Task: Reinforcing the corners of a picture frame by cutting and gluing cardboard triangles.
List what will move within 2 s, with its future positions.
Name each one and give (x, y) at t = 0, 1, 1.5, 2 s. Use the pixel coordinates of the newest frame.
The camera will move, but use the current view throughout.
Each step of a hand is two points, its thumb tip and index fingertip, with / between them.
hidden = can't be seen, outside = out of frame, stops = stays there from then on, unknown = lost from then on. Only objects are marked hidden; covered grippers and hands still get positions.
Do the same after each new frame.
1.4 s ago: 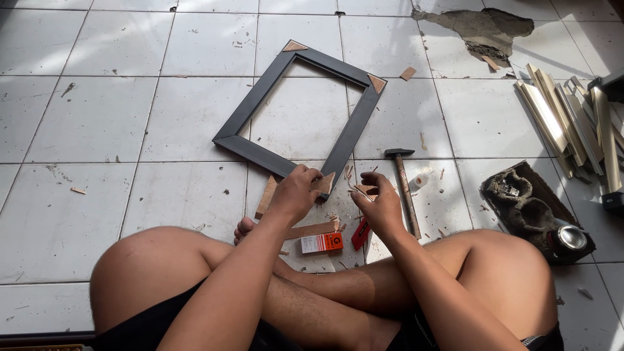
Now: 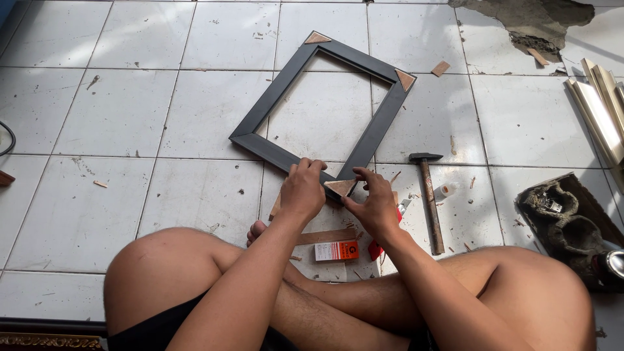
left hand: (315, 185)/(322, 168) (316, 191)/(317, 179) (315, 213)/(328, 184) (313, 217)/(326, 192)
right hand: (344, 198)/(357, 169) (341, 204)/(355, 172) (358, 218)/(347, 190) (361, 225)/(345, 193)

